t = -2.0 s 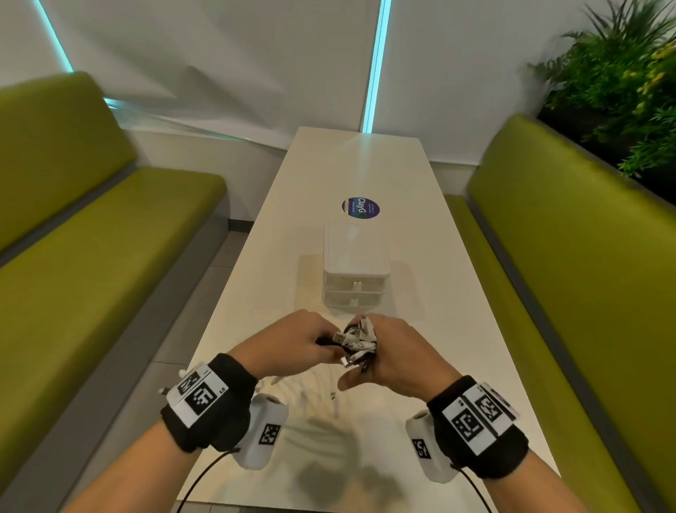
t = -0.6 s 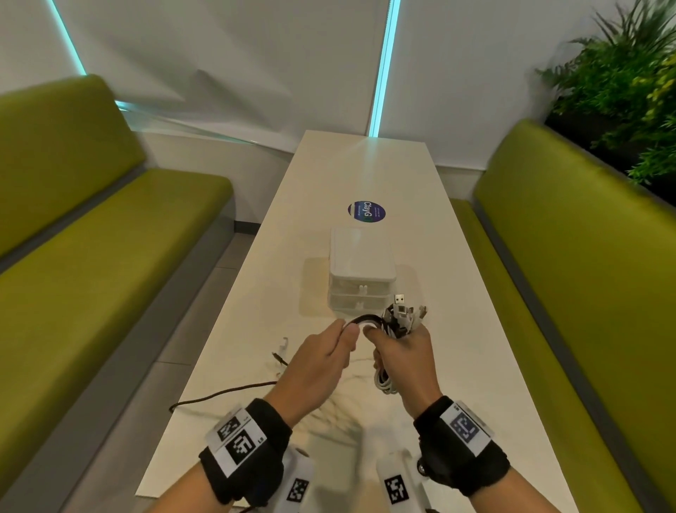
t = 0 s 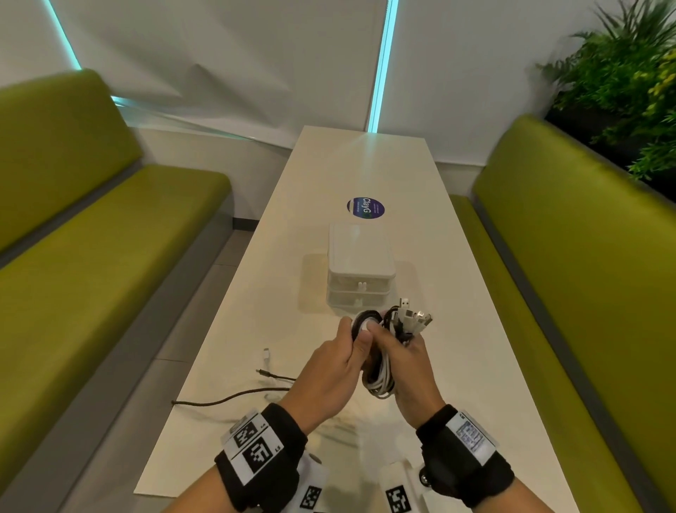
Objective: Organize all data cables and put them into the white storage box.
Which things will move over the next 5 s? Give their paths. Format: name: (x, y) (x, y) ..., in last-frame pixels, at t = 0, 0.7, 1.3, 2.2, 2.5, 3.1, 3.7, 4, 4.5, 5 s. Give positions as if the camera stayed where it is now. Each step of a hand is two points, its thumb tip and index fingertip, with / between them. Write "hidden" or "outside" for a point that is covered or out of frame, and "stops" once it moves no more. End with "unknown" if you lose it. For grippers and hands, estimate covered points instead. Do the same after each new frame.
bundle of black and white data cables: (387, 345) (382, 334) (391, 336) (384, 328) (396, 330) (410, 330) (397, 326) (383, 337) (358, 358) (351, 364)
left hand: (373, 330)/(366, 342) (411, 376)/(383, 352) (387, 365)/(367, 293) (392, 372)/(352, 282) (379, 374)/(374, 312) (351, 388)/(324, 395) (364, 409)/(370, 352) (369, 405)/(354, 402) (353, 400)/(350, 395) (344, 385)/(330, 384)
right hand: (369, 325)/(365, 324) (349, 326)/(359, 317) (368, 316)/(365, 308) (355, 319)/(356, 310) (371, 310)/(372, 315) (378, 328)/(389, 320) (366, 325)/(376, 314) (367, 345)/(365, 325) (337, 377)/(341, 336) (331, 416)/(338, 346)

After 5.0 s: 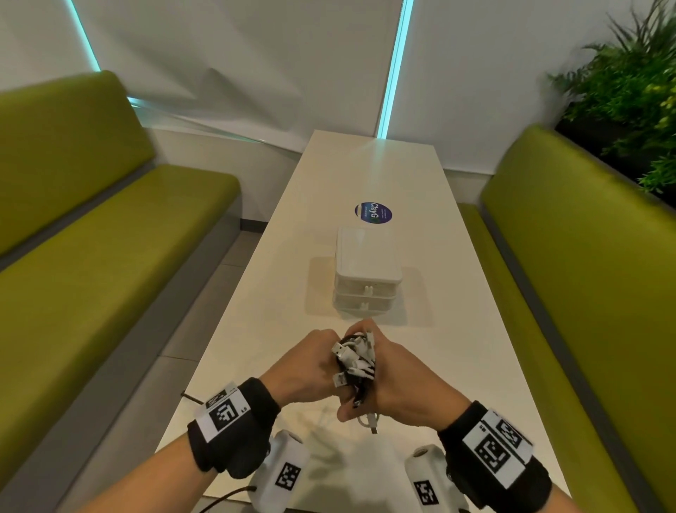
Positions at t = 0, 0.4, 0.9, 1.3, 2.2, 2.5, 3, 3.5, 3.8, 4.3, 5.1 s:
bundle of black and white data cables: (357, 366) (355, 369) (363, 358) (374, 351) (397, 340) (393, 339) (393, 332) (413, 326) (425, 316) (406, 335) (390, 333)
left hand: (349, 386)/(335, 385) (360, 406)/(364, 396) (357, 372)/(342, 383) (365, 362)/(349, 372) (358, 319)/(380, 327) (368, 318)/(378, 303) (373, 316)/(381, 283) (375, 328)/(375, 295) (373, 377)/(378, 357) (313, 353)/(314, 369) (353, 304)/(348, 334)
right hand: (336, 417)/(344, 348) (356, 414)/(336, 315) (359, 391)/(339, 324) (358, 380)/(348, 331) (364, 326)/(378, 311) (359, 324)/(372, 303) (359, 327)/(382, 290) (386, 323)/(402, 289) (396, 315)/(411, 275) (385, 349)/(382, 301) (371, 342)/(375, 291)

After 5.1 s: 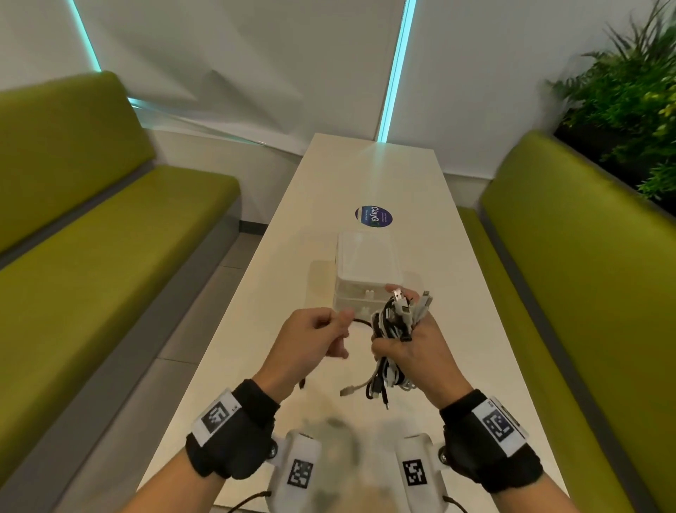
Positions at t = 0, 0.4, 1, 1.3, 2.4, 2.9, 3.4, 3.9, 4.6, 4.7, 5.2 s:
bundle of black and white data cables: (392, 338) (391, 338) (406, 340) (395, 307) (400, 343) (399, 360) (365, 372) (364, 364) (360, 362) (355, 366) (348, 364)
clear plastic drawer: (361, 309) (361, 309) (361, 309) (364, 322) (373, 364) (376, 391) (370, 393) (371, 393) (362, 392) (361, 392) (353, 388)
left hand: (354, 310)/(349, 339) (370, 325)/(387, 307) (389, 328)/(373, 330) (378, 305)/(380, 304) (364, 387)/(367, 386) (378, 423)/(372, 427) (345, 405)/(363, 401) (354, 406)/(371, 397) (351, 413)/(369, 407) (350, 413)/(369, 408) (342, 404)/(357, 412)
right hand: (372, 347)/(377, 296) (369, 342)/(390, 293) (384, 350)/(392, 301) (381, 315)/(387, 277) (398, 361)/(389, 309) (398, 384)/(393, 320) (375, 383)/(378, 360) (380, 382)/(380, 366) (377, 379)/(378, 368) (376, 379)/(377, 367) (357, 389)/(361, 391)

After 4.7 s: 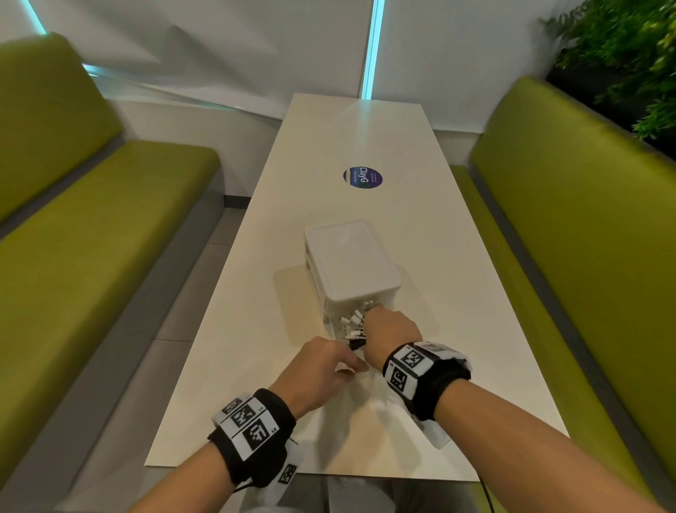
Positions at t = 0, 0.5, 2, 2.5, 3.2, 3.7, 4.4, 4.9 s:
bundle of black and white data cables: (355, 327) (347, 326) (373, 328) (365, 324) (362, 324) (358, 326) (377, 357) (378, 359)
clear plastic drawer: (363, 350) (355, 348) (373, 362) stops
left hand: (354, 372)/(372, 366) (345, 364)/(360, 370) (354, 350)/(369, 311) (365, 357)/(373, 313) (355, 357)/(377, 313) (366, 359)/(379, 322) (367, 372)/(376, 327) (376, 382)/(388, 326)
right hand: (376, 338)/(377, 326) (358, 349)/(363, 351) (370, 343)/(380, 330) (370, 327)/(372, 331) (368, 333)/(376, 329) (364, 350)/(377, 324) (360, 361)/(366, 354) (392, 396)/(380, 367)

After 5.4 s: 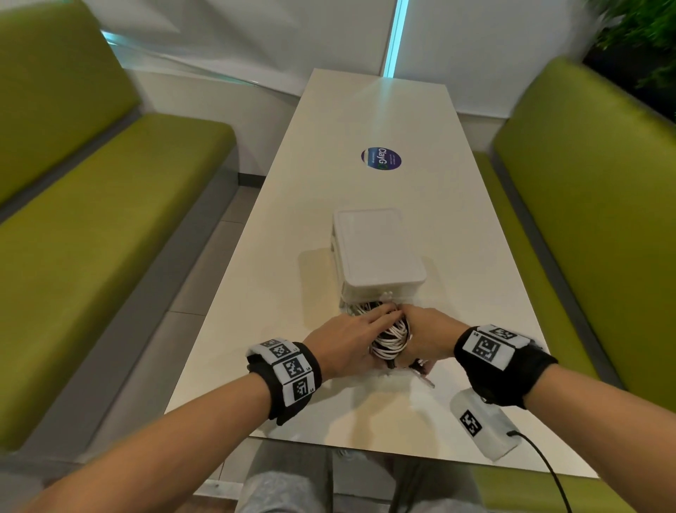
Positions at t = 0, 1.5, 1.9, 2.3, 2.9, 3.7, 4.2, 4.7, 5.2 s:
left hand: (390, 362)/(399, 306) (389, 349)/(404, 311) (367, 356)/(380, 315) (378, 354)/(387, 306) (394, 339)/(397, 322) (380, 341)/(393, 326) (380, 335)/(390, 326) (375, 334)/(387, 323) (378, 330)/(373, 323)
right hand: (395, 363)/(385, 328) (399, 354)/(399, 315) (400, 334)/(395, 294) (399, 327)/(403, 299) (406, 362)/(400, 353) (401, 352)/(397, 345) (408, 373)/(410, 368) (412, 352)/(406, 358) (406, 378)/(404, 367)

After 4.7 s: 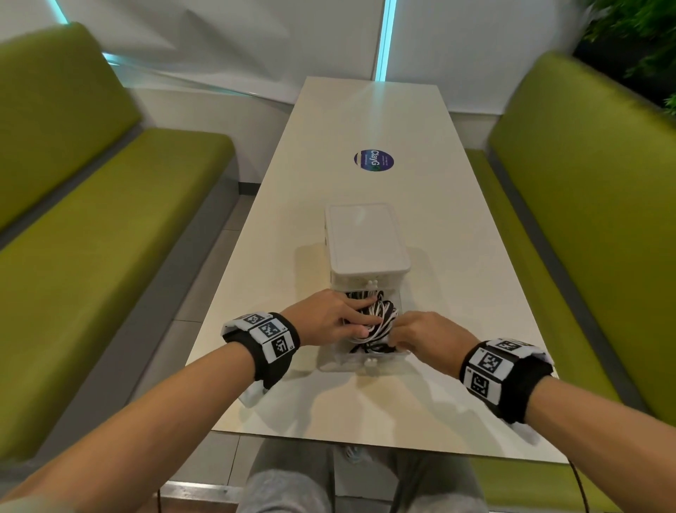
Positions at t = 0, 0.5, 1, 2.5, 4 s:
bundle of black and white data cables: (377, 320) (377, 321) (371, 317) (375, 301) (370, 293)
clear plastic drawer: (367, 338) (367, 338) (370, 332) (372, 313) (371, 300)
left hand: (367, 330)/(379, 320) (369, 326)/(365, 320) (370, 330)/(364, 243) (364, 304)/(369, 236) (356, 305)/(369, 244)
right hand: (404, 347)/(399, 353) (398, 372)/(397, 362) (392, 359)/(387, 340) (399, 325)/(404, 325) (392, 303)/(398, 305)

